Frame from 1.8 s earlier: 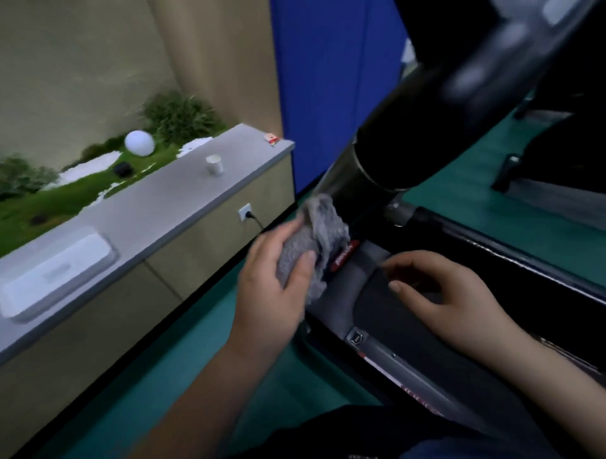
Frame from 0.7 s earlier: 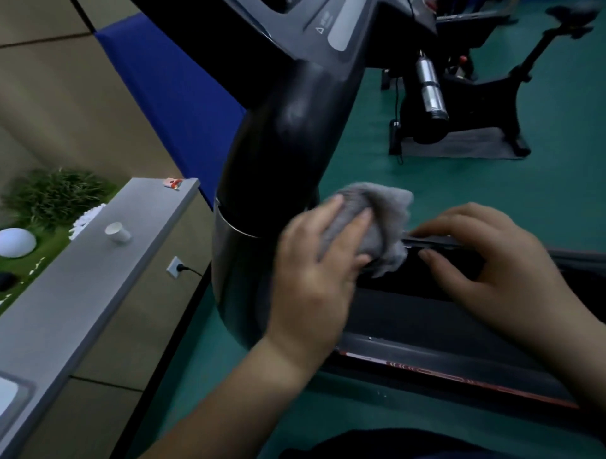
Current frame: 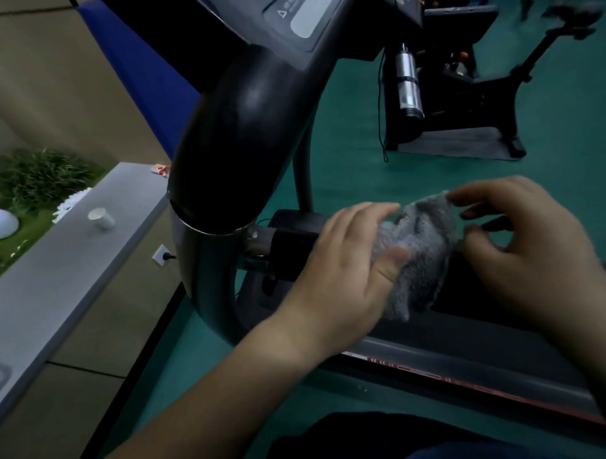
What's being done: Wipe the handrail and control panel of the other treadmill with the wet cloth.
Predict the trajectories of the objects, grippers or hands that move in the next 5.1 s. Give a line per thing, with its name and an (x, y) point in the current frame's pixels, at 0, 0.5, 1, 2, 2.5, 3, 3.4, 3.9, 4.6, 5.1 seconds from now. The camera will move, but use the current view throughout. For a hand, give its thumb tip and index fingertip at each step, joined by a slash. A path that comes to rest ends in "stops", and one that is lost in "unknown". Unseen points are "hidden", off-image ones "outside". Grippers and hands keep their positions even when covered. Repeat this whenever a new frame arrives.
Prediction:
grey cleaning cloth: (419, 254) (383, 274) (374, 267) (510, 283) (580, 307) outside (544, 275) (593, 289) (481, 269) (406, 262)
left hand: (405, 239)/(388, 202) (312, 261)/(308, 224) (311, 260)/(310, 225) (356, 255)/(349, 233) (354, 257)/(348, 234) (393, 275)/(360, 249) (580, 316)/(512, 297) outside/(545, 291) (600, 269)/(518, 273) outside/(519, 272)
right hand: (462, 222)/(440, 201) (373, 272)/(384, 239) (360, 272)/(377, 236) (445, 277)/(459, 257) (561, 272)/(534, 277) outside/(547, 259) (560, 259)/(499, 272) (595, 260)/(553, 273) (492, 251)/(444, 262) (411, 242)/(368, 249)

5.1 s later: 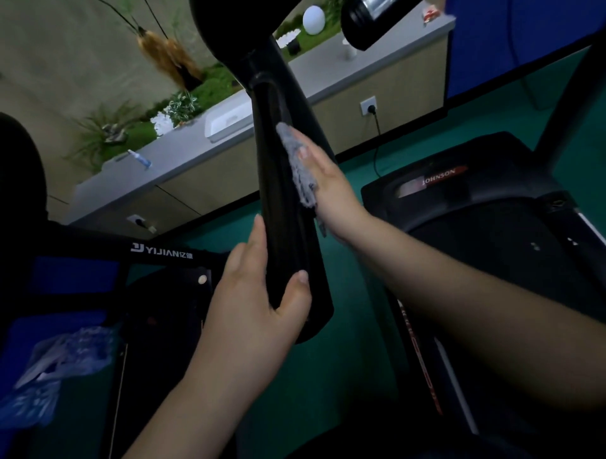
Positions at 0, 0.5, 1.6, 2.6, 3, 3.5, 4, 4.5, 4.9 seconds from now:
grey cleaning cloth: (299, 168) (297, 145) (280, 152) (280, 167) (267, 126) (265, 99) (268, 104) (290, 212) (285, 276)
left hand: (301, 280)/(266, 202) (304, 277)/(266, 202) (300, 264)/(250, 198) (258, 166)/(258, 150) (252, 127)/(261, 121) (252, 102)/(267, 105) (257, 107)/(264, 104) (269, 208)/(280, 188) (255, 286)/(274, 245)
right hand: (294, 148)/(283, 135) (292, 122)/(281, 116) (277, 131)/(271, 119) (283, 217)/(275, 193) (279, 208)/(275, 193) (278, 208)/(271, 194) (281, 206)/(273, 194) (280, 202)/(286, 194) (279, 200)/(290, 189)

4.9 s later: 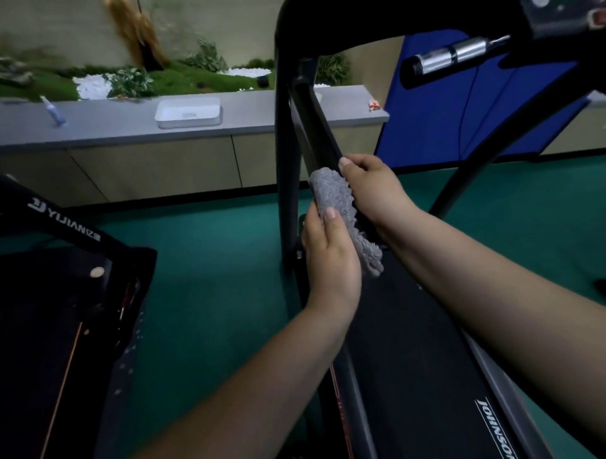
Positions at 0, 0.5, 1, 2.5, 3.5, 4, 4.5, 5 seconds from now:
grey cleaning cloth: (341, 210) (333, 213) (357, 183) (479, 48) (407, 69) (428, 83) (429, 85) (426, 6)
left hand: (330, 206)/(324, 192) (324, 204)/(328, 202) (367, 191)/(340, 155) (494, 54)/(461, 40) (404, 48)/(391, 67) (415, 80)/(380, 111) (415, 61)/(393, 100) (443, 0)/outside
right hand: (343, 157)/(341, 156) (340, 157)/(339, 158) (421, 172)/(414, 163) (539, 13)/outside outside (519, 4)/outside (521, 0)/outside outside

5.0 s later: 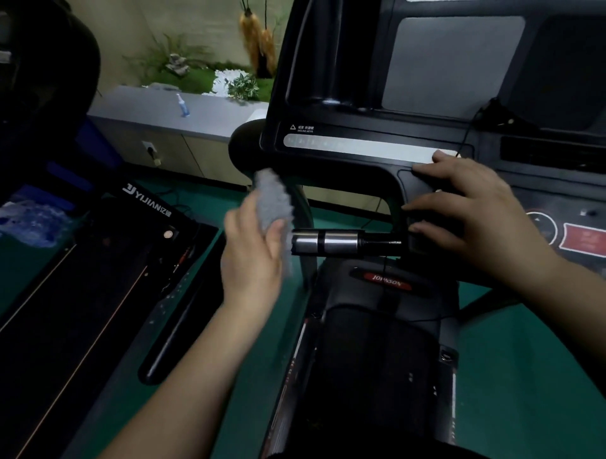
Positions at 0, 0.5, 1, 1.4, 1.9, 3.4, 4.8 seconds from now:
grey cleaning cloth: (274, 210) (372, 237) (374, 234) (371, 237) (288, 141) outside (299, 58)
left hand: (280, 214)/(264, 189) (377, 243)/(366, 231) (379, 241)/(369, 230) (372, 232)/(361, 231) (277, 127)/(271, 118) (322, 15)/outside (295, 67)/(290, 24)
right hand: (410, 222)/(407, 205) (428, 232)/(445, 230) (430, 234)/(451, 233) (446, 223)/(458, 226) (469, 152)/(473, 143) (429, 121)/(431, 130) (429, 121)/(430, 131)

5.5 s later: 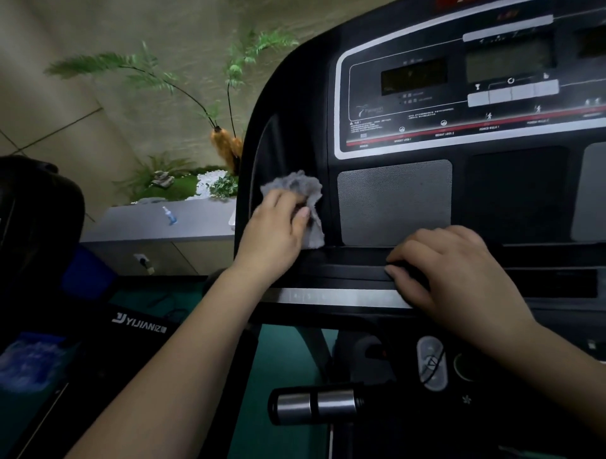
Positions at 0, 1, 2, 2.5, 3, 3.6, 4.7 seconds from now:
grey cleaning cloth: (296, 203) (302, 232) (309, 239) (311, 251) (280, 243) (285, 252) (247, 259)
left hand: (302, 209)/(298, 205) (312, 228)/(306, 228) (317, 241)/(316, 227) (318, 255)/(310, 251) (300, 235)/(288, 252) (283, 270)/(289, 255) (250, 271)/(237, 236)

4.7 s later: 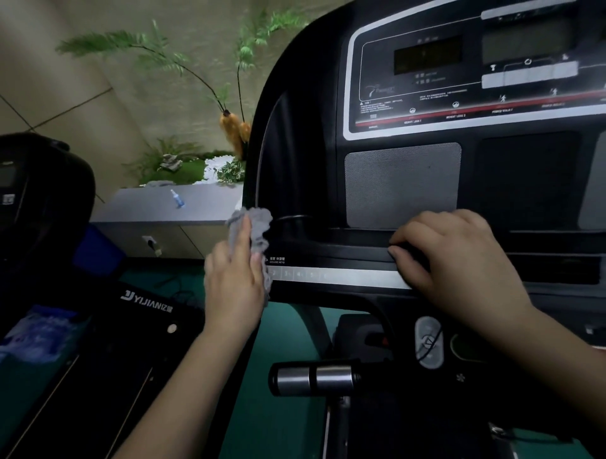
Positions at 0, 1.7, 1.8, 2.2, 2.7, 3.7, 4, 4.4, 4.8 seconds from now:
grey cleaning cloth: (253, 237) hidden outside outside outside outside outside outside outside
right hand: (395, 246)/(400, 248) outside outside outside outside outside outside outside outside

